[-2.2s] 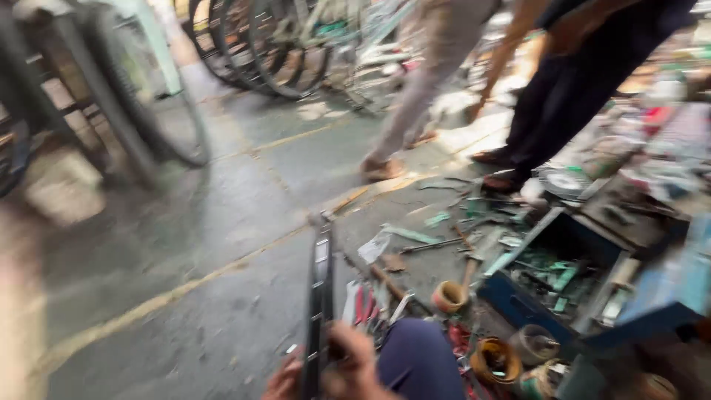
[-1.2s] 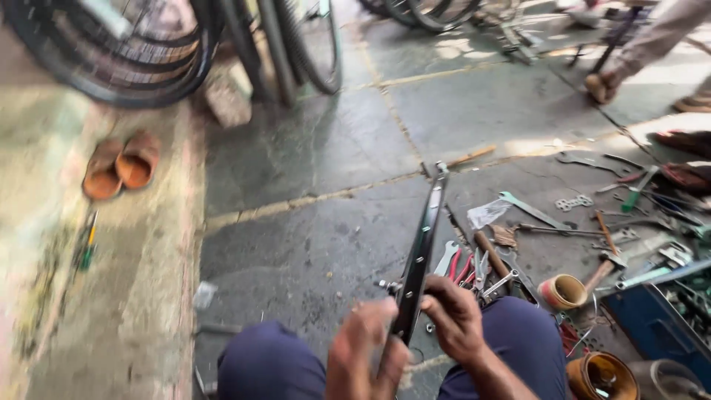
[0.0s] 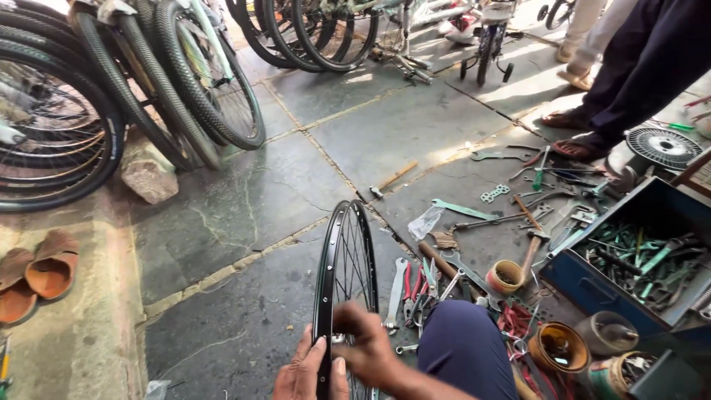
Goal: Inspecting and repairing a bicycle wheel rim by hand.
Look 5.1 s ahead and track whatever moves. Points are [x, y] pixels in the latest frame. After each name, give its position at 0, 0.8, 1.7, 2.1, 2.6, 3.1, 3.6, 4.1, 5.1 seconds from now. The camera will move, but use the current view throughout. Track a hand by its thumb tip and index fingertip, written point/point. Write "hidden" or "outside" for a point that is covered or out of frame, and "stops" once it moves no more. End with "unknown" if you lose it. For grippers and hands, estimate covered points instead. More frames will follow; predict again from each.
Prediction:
left hand: [338, 360]/[321, 341] [342, 363]/[304, 330] [352, 370]/[311, 333] [351, 370]/[311, 332] [359, 372]/[321, 334] [361, 370]/[326, 334] [360, 362]/[342, 335] [364, 391]/[345, 361] [360, 353]/[338, 316]
right hand: [328, 348]/[326, 325] [354, 358]/[354, 341] [357, 346]/[355, 307] [368, 356]/[349, 334] [380, 343]/[376, 338] [347, 371]/[327, 346] [371, 343]/[344, 333] [344, 339]/[352, 326] [367, 321]/[361, 314]

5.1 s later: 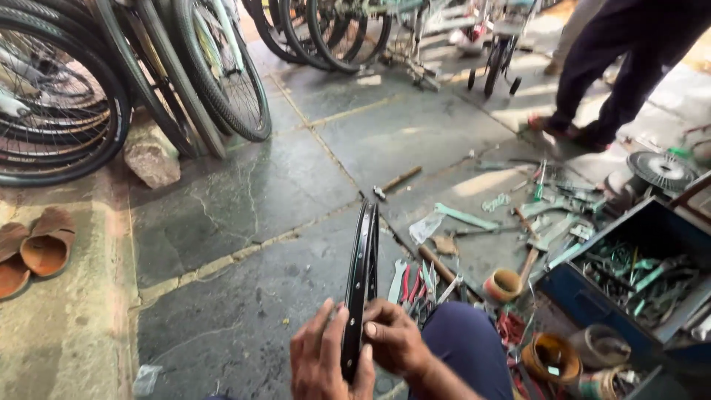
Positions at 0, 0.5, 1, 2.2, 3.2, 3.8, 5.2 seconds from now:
black spoked bicycle wheel rim: [360, 291] [366, 287] [370, 290] [363, 331] [364, 326] [363, 299] [343, 296]
left hand: [365, 352]/[345, 313] [371, 346]/[338, 308] [378, 349]/[342, 315] [356, 320]/[376, 320] [351, 335]/[369, 321] [363, 393]/[349, 364] [353, 358]/[314, 322]
right hand: [372, 321]/[366, 313] [356, 340]/[343, 320] [359, 332]/[356, 309] [362, 353]/[346, 314] [356, 340]/[355, 309] [364, 317]/[353, 312] [351, 337]/[356, 323]

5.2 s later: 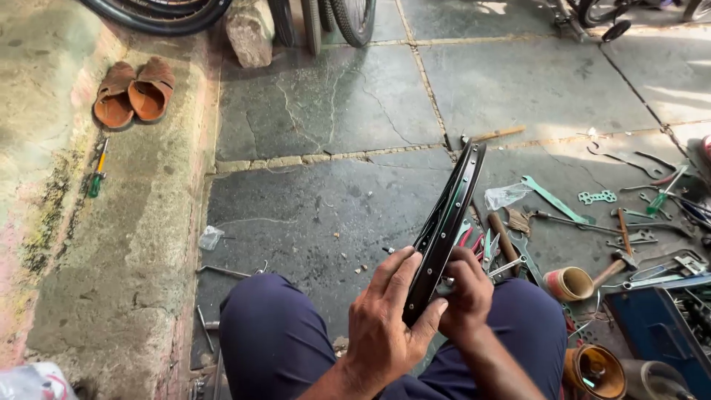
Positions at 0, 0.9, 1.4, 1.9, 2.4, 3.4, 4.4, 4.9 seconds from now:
black spoked bicycle wheel rim: [442, 239] [448, 238] [443, 239] [442, 238] [446, 240] [458, 224] [440, 275] [432, 277]
left hand: [443, 305]/[413, 255] [446, 307]/[426, 257] [439, 302]/[418, 253] [440, 306]/[418, 254] [445, 308]/[423, 259] [456, 289]/[447, 255] [436, 258]/[458, 259] [422, 257]/[446, 254]
right hand: [428, 280]/[439, 270] [419, 282]/[418, 255] [438, 291]/[423, 265] [447, 292]/[442, 264] [434, 294]/[433, 256] [445, 264]/[438, 240] [446, 283]/[447, 249] [440, 294]/[438, 244]

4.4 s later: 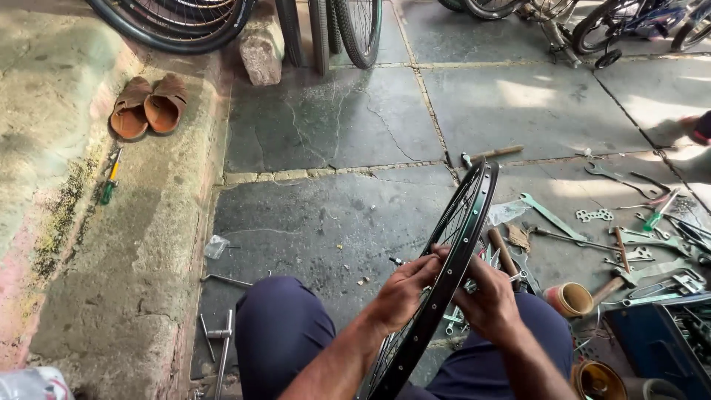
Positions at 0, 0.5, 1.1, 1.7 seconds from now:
right hand: [444, 284]/[445, 251] [438, 293]/[436, 247] [437, 293]/[434, 255] [432, 276]/[443, 258]

